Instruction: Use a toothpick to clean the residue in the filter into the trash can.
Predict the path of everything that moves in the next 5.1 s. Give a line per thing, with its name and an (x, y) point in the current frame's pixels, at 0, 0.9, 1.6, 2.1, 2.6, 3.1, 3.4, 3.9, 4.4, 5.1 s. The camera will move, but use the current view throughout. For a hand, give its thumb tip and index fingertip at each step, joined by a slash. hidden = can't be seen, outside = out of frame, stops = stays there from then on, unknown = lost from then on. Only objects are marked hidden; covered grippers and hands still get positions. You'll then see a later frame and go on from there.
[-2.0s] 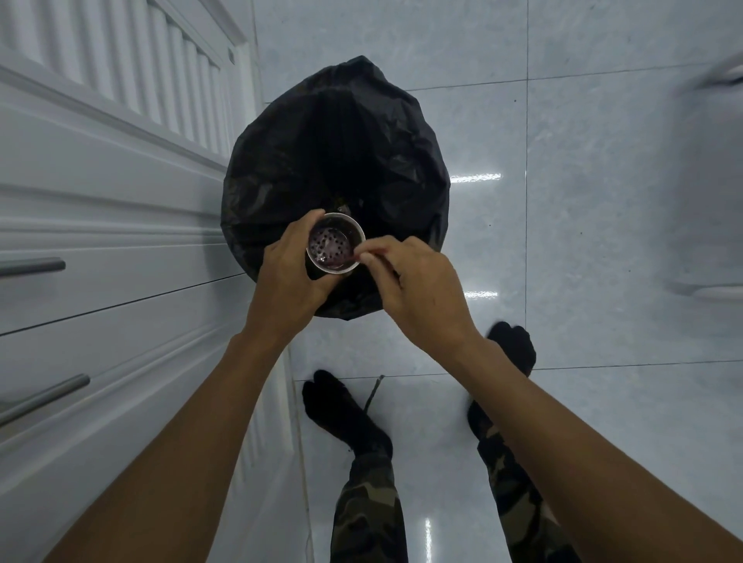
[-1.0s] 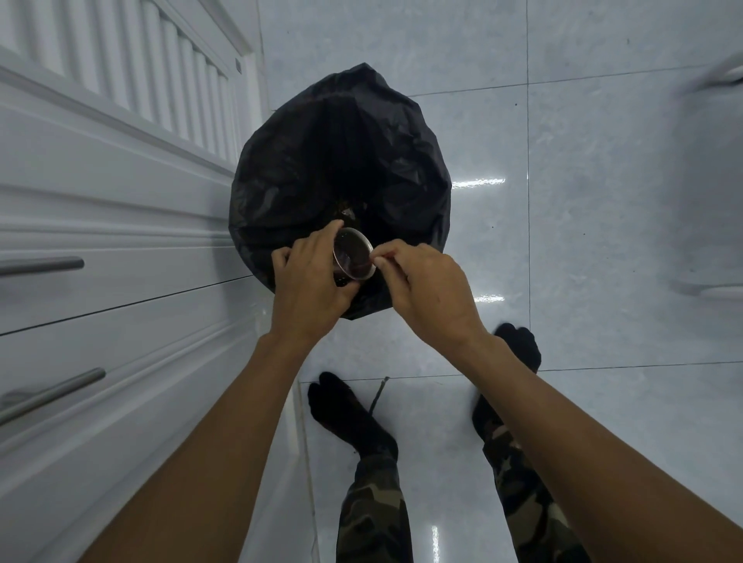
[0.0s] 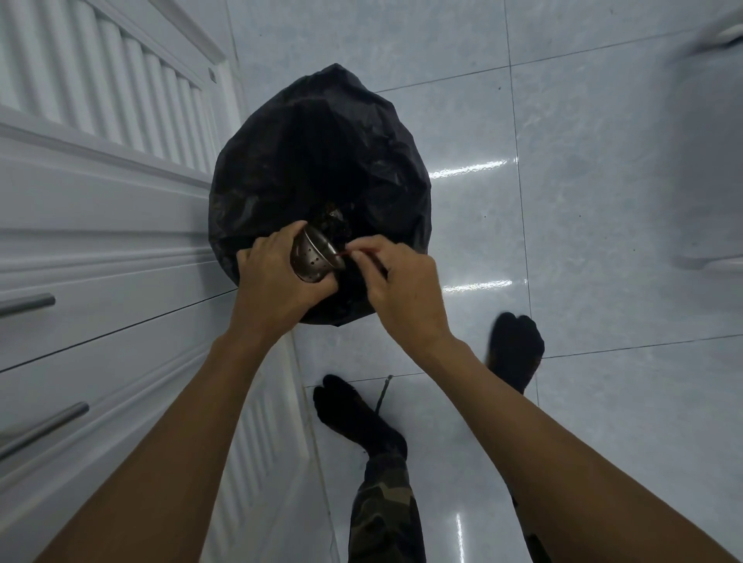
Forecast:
perforated steel filter cup: (315, 254) (298, 255) (298, 261) (218, 201) hidden hidden hidden hidden hidden outside
red toothpick: (344, 252) (335, 246) (342, 243) (361, 137) hidden hidden hidden hidden hidden hidden
left hand: (338, 277)/(302, 225) (323, 271)/(282, 225) (324, 285)/(274, 231) (315, 246)/(148, 125) unknown
right hand: (358, 251)/(356, 241) (355, 253)/(353, 240) (356, 250)/(356, 235) (405, 92)/(395, 76) unknown

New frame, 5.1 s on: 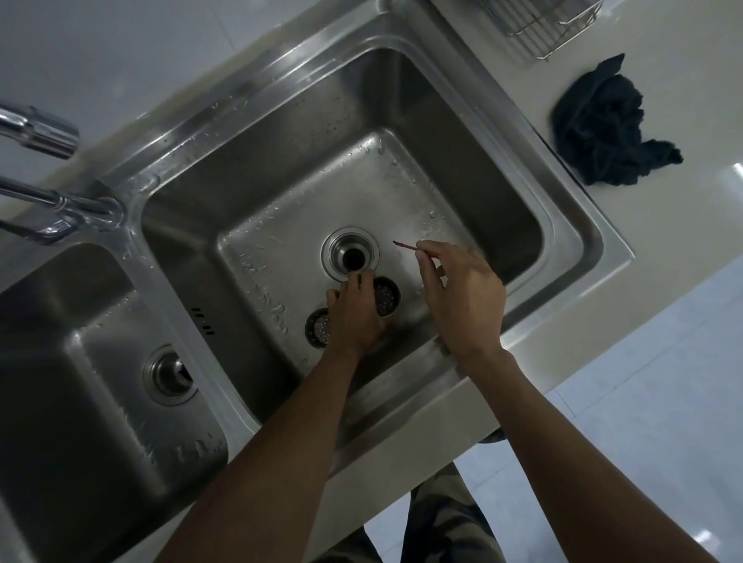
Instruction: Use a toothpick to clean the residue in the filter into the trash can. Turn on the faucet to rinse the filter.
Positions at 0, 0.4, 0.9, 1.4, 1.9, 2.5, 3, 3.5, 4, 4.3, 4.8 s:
perforated steel filter cup: (319, 327) (319, 327) (319, 327) (319, 327) (319, 327) (319, 327) (319, 327) (322, 331) (294, 279) (277, 242) (283, 243)
red toothpick: (409, 246) (411, 245) (510, 47) outside (540, 12) (545, 15) stops
chrome faucet lever: (21, 230) (21, 230) (21, 230) (21, 230) (21, 230) (21, 230) (21, 230) (21, 230) outside outside outside
left hand: (397, 320)/(372, 274) (411, 307)/(374, 263) (484, 175)/(437, 122) (510, 135)/(469, 74) (484, 151)/(440, 97) (441, 199)/(396, 144) (305, 350)/(271, 312) (167, 301)/(110, 269) (48, 246)/outside (16, 244)/outside outside
right hand: (423, 252)/(422, 243) (426, 250)/(425, 241) (548, 54)/(539, 43) outside (566, 2)/(555, 3) (538, 19)/outside (318, 333)/(312, 276) (314, 342)/(302, 304) (280, 316)/(286, 256) (251, 280)/(281, 209) (253, 277)/(288, 208)

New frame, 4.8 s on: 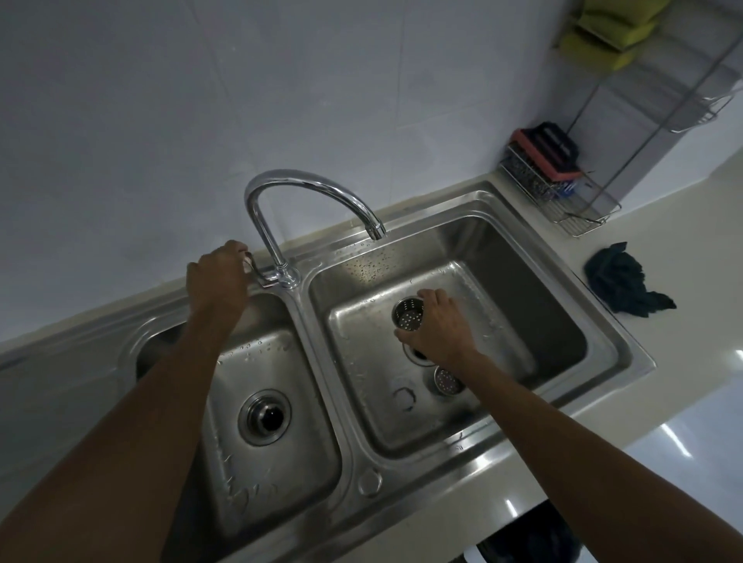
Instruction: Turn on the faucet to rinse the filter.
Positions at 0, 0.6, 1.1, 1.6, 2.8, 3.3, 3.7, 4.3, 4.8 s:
perforated steel filter cup: (410, 315) (401, 308) (396, 304) (419, 306) (419, 320) (424, 307) (406, 312) (395, 354) (372, 367)
left hand: (233, 262)/(239, 253) (223, 267)/(229, 248) (273, 275)/(226, 237) (375, 375)/(337, 336) (378, 382)/(367, 353) (375, 378)/(364, 350) (373, 378)/(361, 350) stops
right hand: (393, 331)/(421, 293) (386, 325)/(413, 288) (383, 319)/(412, 286) (402, 319)/(431, 288) (426, 305)/(408, 319) (407, 308)/(434, 296) (392, 334)/(414, 288) (382, 374)/(403, 333) (367, 383)/(377, 355)

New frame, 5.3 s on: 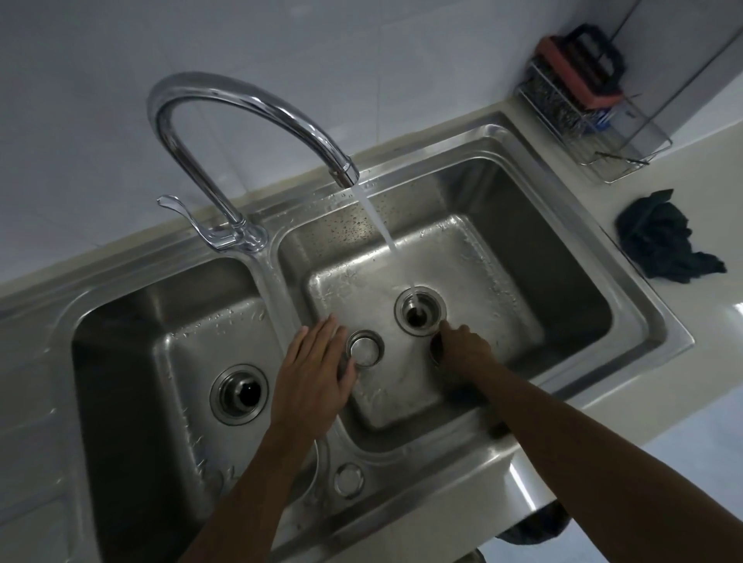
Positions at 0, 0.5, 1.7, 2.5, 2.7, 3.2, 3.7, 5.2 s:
perforated steel filter cup: (442, 347) (406, 286) (410, 287) (398, 294) (406, 278) (397, 297) (404, 296) (437, 334)
right hand: (436, 365)/(444, 326) (391, 309)/(415, 278) (399, 312)/(425, 270) (390, 310)/(413, 271) (397, 297)/(420, 256) (390, 315)/(411, 269) (394, 311)/(416, 270) (428, 359)/(446, 313)

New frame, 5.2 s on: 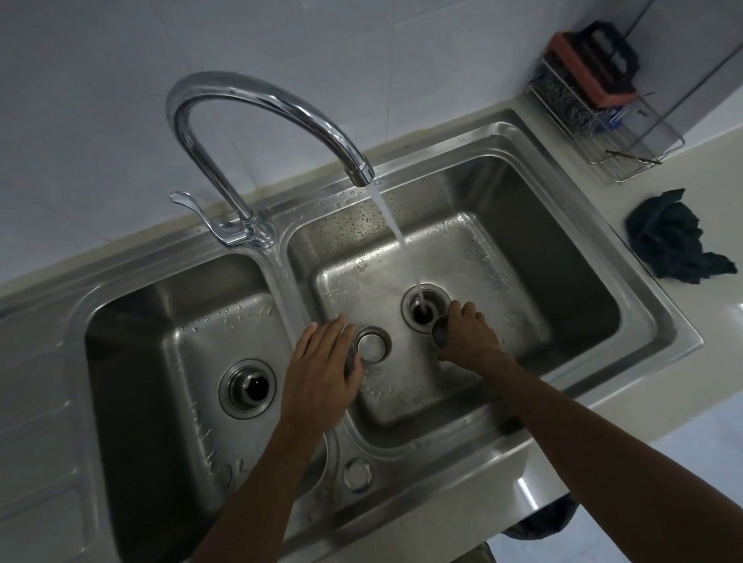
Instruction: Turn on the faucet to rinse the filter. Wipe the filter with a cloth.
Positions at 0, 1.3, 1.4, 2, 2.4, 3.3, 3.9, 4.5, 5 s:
perforated steel filter cup: (443, 332) (457, 345) (458, 346) (458, 346) (458, 346) (458, 346) (458, 346) (454, 343) (436, 289)
chrome faucet lever: (202, 215) (202, 215) (202, 215) (212, 217) (220, 227) (211, 228) stops
dark teal cloth: (672, 238) (672, 238) (672, 238) (672, 238) (672, 238) (684, 222) (637, 230) (493, 312) (470, 296)
left hand: (356, 353)/(347, 325) (335, 342)/(313, 298) (290, 309)/(264, 266) (207, 225)/(182, 203) (226, 252)/(200, 217) (572, 287)/(560, 258) (503, 313)/(494, 288) (456, 370)/(452, 317) (437, 287)/(429, 289)
right hand: (435, 357)/(453, 311) (357, 352)/(378, 295) (344, 352)/(362, 293) (370, 365)/(382, 316) (380, 374)/(394, 324) (648, 255)/(674, 223) (653, 243)/(650, 230) (503, 300)/(500, 291) (491, 270)/(486, 264)

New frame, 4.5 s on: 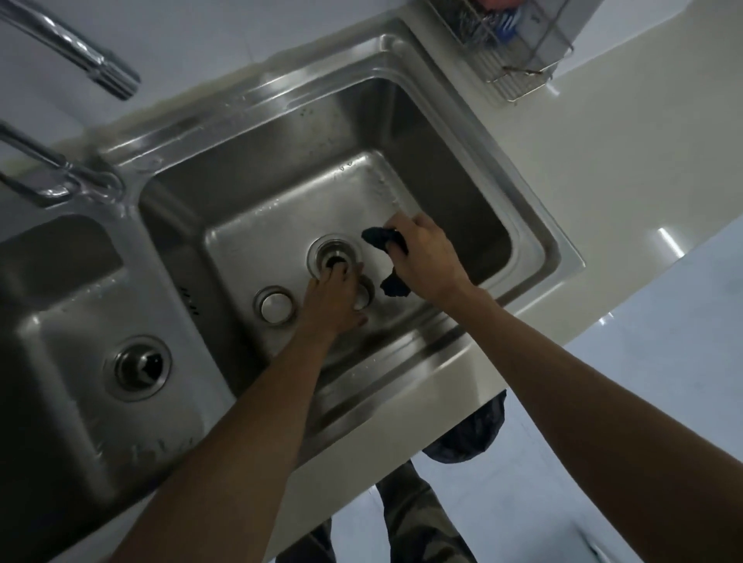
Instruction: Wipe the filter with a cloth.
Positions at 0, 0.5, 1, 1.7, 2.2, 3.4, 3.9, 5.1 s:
perforated steel filter cup: (360, 293) (313, 236) (261, 225) (227, 207) (265, 194) (341, 294) (350, 306) (327, 324)
perforated steel filter cup: (275, 305) (275, 305) (275, 305) (275, 305) (275, 305) (275, 305) (275, 305) (259, 276)
dark teal cloth: (390, 255) (353, 236) (276, 220) (288, 217) (284, 184) (390, 233) (394, 258) (245, 266)
left hand: (364, 320)/(357, 265) (312, 234)/(312, 237) (268, 212)/(280, 215) (229, 197)/(238, 202) (280, 184)/(292, 204) (359, 303)/(347, 290) (349, 321)/(343, 302) (286, 300)/(230, 212)
right hand: (390, 241)/(389, 231) (363, 208)/(362, 202) (277, 163)/(288, 170) (306, 199)/(310, 200) (287, 201)/(283, 206) (391, 212)/(380, 218) (397, 238)/(387, 244) (267, 282)/(258, 293)

